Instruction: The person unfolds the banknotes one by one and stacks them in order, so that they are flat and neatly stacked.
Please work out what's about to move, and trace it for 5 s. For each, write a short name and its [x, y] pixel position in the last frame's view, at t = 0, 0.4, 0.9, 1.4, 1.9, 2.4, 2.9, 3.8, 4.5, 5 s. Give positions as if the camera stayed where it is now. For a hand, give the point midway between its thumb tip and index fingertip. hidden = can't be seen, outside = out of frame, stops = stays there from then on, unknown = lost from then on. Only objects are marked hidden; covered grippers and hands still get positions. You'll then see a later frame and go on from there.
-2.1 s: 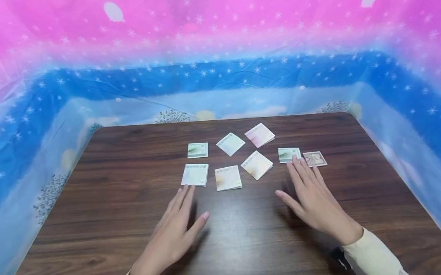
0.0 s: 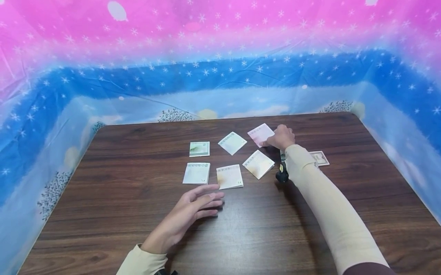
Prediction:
pink 100 banknote: [261, 135] [263, 133] [269, 127] [269, 139] [253, 171] [244, 189] [244, 198] [241, 196] [242, 194] [245, 197]
left hand: [213, 188] [214, 188] [213, 188] [219, 188] [228, 193] [234, 194] [238, 193] [237, 193] [227, 192] [219, 193]
right hand: [262, 139] [268, 135] [273, 128] [274, 140] [258, 170] [244, 188] [236, 196] [233, 197] [246, 190] [257, 188]

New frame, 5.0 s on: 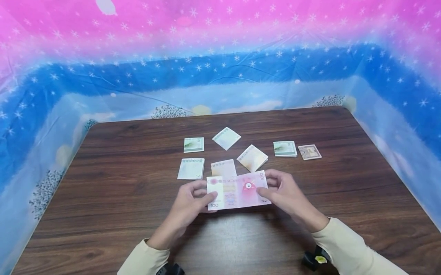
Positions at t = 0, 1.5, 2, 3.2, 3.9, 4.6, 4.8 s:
pink 100 banknote: [238, 191] [236, 204] stops
left hand: [213, 188] [208, 201] [209, 195] [202, 194] stops
right hand: [251, 183] [252, 194] [252, 190] [234, 137] [226, 141] [229, 139] [234, 137]

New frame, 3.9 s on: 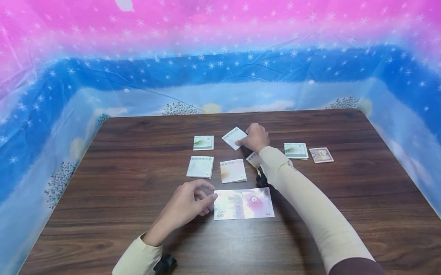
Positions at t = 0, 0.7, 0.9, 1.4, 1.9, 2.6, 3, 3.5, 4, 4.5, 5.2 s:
green 50 banknote: [235, 138] [236, 138] [238, 137] [243, 130] [248, 146] [243, 175] [241, 181] [240, 183] [241, 184] [243, 185] [247, 186]
left hand: [212, 191] [213, 191] [213, 190] [214, 188] [219, 184] [233, 185] [235, 182] [237, 181] [237, 182] [230, 183] [221, 183]
right hand: [236, 140] [239, 138] [244, 136] [248, 129] [253, 144] [247, 172] [240, 181] [233, 186] [233, 186] [242, 180] [257, 176]

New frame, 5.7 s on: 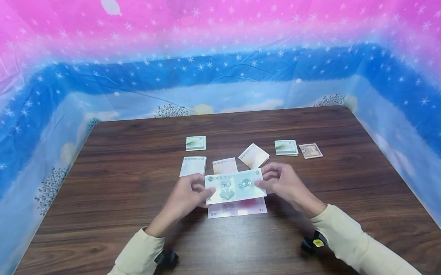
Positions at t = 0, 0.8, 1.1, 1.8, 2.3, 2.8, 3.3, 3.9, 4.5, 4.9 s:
green 50 banknote: [236, 186] [236, 200] stops
green 50 banknote: [193, 166] [193, 166] [193, 166] [193, 166] [193, 166] [193, 167] [195, 168] [199, 162] [202, 164] [214, 166]
left hand: [209, 185] [211, 199] [210, 199] [193, 178] [192, 176] [193, 177] [196, 171] [198, 165] [201, 167] [206, 165]
right hand: [251, 178] [252, 191] [253, 190] [226, 182] [207, 170] [205, 168] [202, 168] [200, 168] [202, 170] [214, 167]

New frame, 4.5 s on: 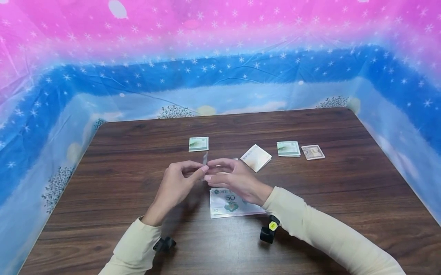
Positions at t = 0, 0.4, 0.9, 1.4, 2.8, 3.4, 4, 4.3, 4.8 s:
green 50 banknote: [205, 163] [216, 166] [226, 169] [233, 175] [239, 199] stops
left hand: [204, 167] [209, 165] [206, 166] [207, 171] [213, 195] [215, 191] stops
right hand: [205, 170] [216, 167] [235, 168] [246, 172] [255, 194] [254, 189] [260, 158] [256, 157] [254, 161]

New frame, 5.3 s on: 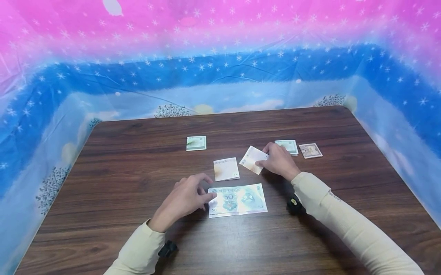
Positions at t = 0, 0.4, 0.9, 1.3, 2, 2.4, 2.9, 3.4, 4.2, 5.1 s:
brown 20 banknote: [254, 160] [257, 156] [258, 155] [249, 163] [238, 174] [235, 174] [232, 176] [231, 177] [231, 175] [234, 177]
left hand: [211, 188] [214, 185] [219, 182] [225, 180] [229, 175] [229, 171] [229, 171] [228, 172] [225, 174] [212, 176]
right hand: [255, 158] [261, 152] [259, 152] [251, 159] [236, 172] [230, 174] [225, 178] [224, 179] [225, 177] [243, 170]

